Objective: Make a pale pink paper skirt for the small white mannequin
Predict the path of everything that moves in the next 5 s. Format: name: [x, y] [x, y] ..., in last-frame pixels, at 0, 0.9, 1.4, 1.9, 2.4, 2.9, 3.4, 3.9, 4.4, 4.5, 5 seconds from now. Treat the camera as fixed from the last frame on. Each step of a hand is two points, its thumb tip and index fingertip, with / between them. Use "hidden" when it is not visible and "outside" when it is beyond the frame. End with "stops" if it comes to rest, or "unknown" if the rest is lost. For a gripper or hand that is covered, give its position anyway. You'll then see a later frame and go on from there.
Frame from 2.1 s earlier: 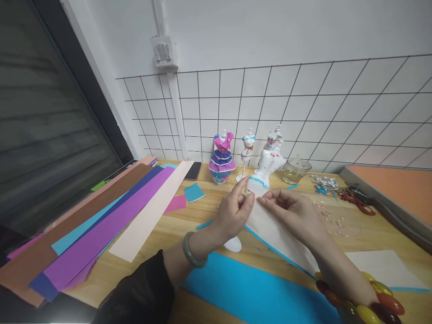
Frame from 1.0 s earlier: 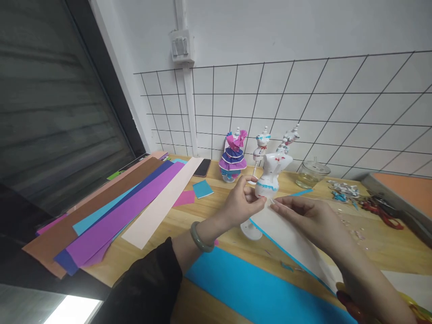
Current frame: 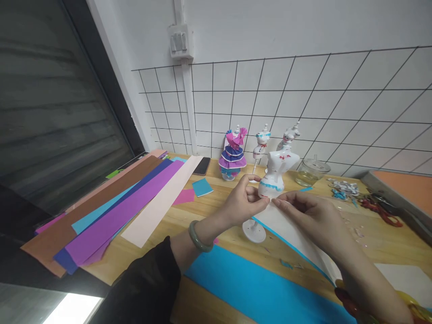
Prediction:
small white mannequin with blue hip trim: [271, 185] [261, 179] [256, 176] [255, 173] [265, 178] [267, 180] [270, 180] [268, 178] [270, 180] stops
pale pink paper strip with blue edge: [289, 232] [276, 217] [262, 200] [258, 199] [274, 222] [277, 224] [278, 227] [277, 225] [281, 228] stops
left hand: [274, 202]/[262, 184] [266, 191]/[254, 179] [261, 187]/[249, 176] [260, 183]/[250, 172] [266, 191]/[258, 177] [268, 192]/[259, 178] [271, 196]/[263, 179] [270, 194]/[262, 176] [272, 197]/[263, 179] stops
right hand: [275, 200]/[275, 205] [274, 199]/[279, 195] [259, 217]/[250, 217] [254, 221]/[248, 215] [268, 201]/[268, 209] [269, 200]/[270, 205] [274, 200]/[275, 205] [272, 202]/[269, 203] [272, 200]/[271, 200] [272, 200]/[271, 200] [273, 197]/[278, 200]

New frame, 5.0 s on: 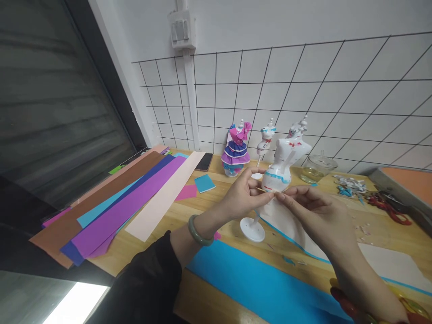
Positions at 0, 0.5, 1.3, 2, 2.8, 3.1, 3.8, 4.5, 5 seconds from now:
small white mannequin with blue hip trim: [277, 176] [279, 177] [274, 180] [279, 185] [277, 182] stops
pale pink paper strip with blue edge: [288, 223] [288, 222] [288, 225] [293, 230] [296, 230] [296, 232] stops
right hand: [278, 194]/[282, 197] [278, 194]/[285, 195] [278, 199]/[281, 198] [281, 206]/[284, 218] [283, 202]/[283, 210] [281, 205]/[279, 210] [278, 206]/[280, 214] [282, 202]/[279, 209] [282, 200]/[282, 208]

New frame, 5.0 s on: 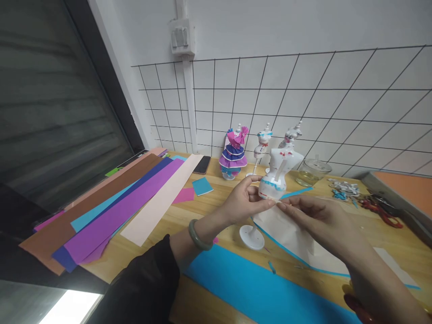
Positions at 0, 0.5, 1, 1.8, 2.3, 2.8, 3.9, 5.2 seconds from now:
small white mannequin with blue hip trim: [273, 184] [272, 185] [272, 184] [275, 185] [269, 183] [272, 183] [274, 184] [256, 175]
pale pink paper strip with blue edge: [294, 237] [293, 237] [294, 237] [294, 234] [292, 233] [293, 233] [289, 230] [258, 203]
left hand: [279, 204]/[268, 181] [277, 202]/[266, 182] [277, 202]/[265, 181] [281, 204]/[269, 182] [277, 198]/[261, 179] [279, 203]/[269, 182] [280, 206]/[271, 181] [268, 185]/[259, 180]
right hand: [279, 203]/[278, 211] [277, 203]/[279, 213] [279, 206]/[277, 209] [278, 202]/[282, 211] [278, 202]/[279, 207] [280, 204]/[281, 211] [279, 204]/[280, 209] [269, 216]/[262, 216]

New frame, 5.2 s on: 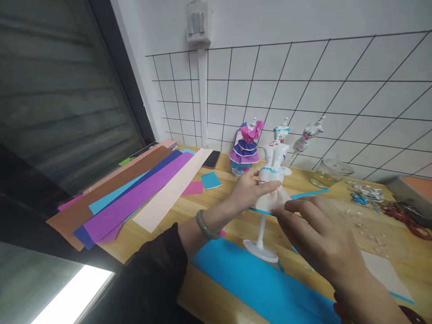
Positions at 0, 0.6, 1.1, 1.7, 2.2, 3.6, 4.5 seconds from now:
small white mannequin with blue hip trim: [271, 172] [273, 169] [287, 181] [290, 181] [294, 182] [297, 183] [308, 180]
pale pink paper strip with blue edge: [272, 201] [270, 205] [276, 222] [278, 221] [282, 222] [288, 224] [295, 212]
left hand: [284, 182]/[273, 178] [285, 182]/[275, 171] [293, 200]/[283, 185] [292, 196]/[286, 181] [290, 185]/[288, 182] [292, 188]/[290, 181] [290, 189]/[279, 182]
right hand: [284, 215]/[276, 214] [297, 207]/[294, 196] [289, 206]/[290, 214] [290, 205]/[293, 211] [291, 203]/[302, 212] unknown

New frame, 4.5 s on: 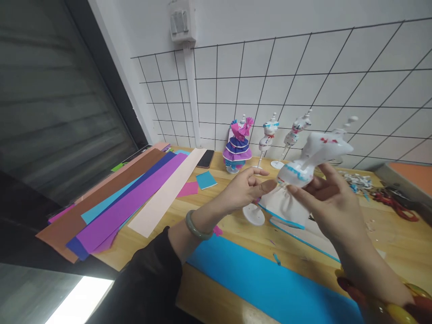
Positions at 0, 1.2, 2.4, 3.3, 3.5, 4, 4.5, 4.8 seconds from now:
small white mannequin with blue hip trim: [297, 173] [304, 173] [323, 167] [279, 178] stops
pale pink paper strip with blue edge: [287, 206] [279, 201] [295, 190] [275, 213] [272, 211] [275, 215] [272, 213] [271, 213]
left hand: [279, 183]/[271, 177] [283, 188]/[260, 160] [287, 197]/[264, 162] [276, 183]/[267, 169] [273, 180]/[263, 169] [281, 188]/[264, 180] [283, 190]/[264, 178] [285, 190]/[264, 178]
right hand: [285, 188]/[303, 162] [290, 182]/[311, 178] [306, 174]/[325, 172] [274, 190]/[283, 167] [274, 191]/[285, 165] [276, 190]/[289, 165] [277, 193]/[290, 163] [277, 195]/[290, 161]

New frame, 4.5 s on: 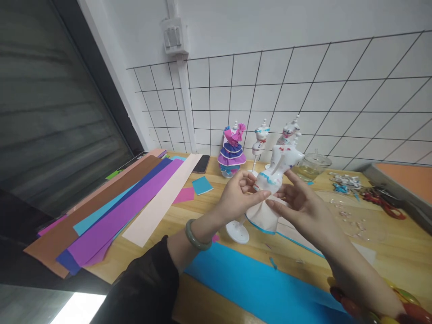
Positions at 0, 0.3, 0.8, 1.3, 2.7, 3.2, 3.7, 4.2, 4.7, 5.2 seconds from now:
pale pink paper strip with blue edge: [265, 217] [264, 217] [265, 214] [264, 214] [284, 227] [284, 224] stops
left hand: [274, 194]/[256, 182] [275, 193]/[256, 182] [273, 192]/[255, 181] [271, 192]/[254, 180] [275, 192]/[263, 177] [275, 195]/[261, 175] [276, 196]/[260, 174] [277, 199]/[263, 175] [276, 196]/[262, 174] [274, 194]/[259, 172]
right hand: [268, 197]/[280, 166] [268, 198]/[280, 165] [269, 200]/[280, 165] [270, 200]/[283, 165] [276, 197]/[283, 208] [276, 200]/[276, 203] [275, 202]/[273, 204] [276, 199]/[281, 203] [276, 203]/[277, 202] [280, 200]/[283, 197]

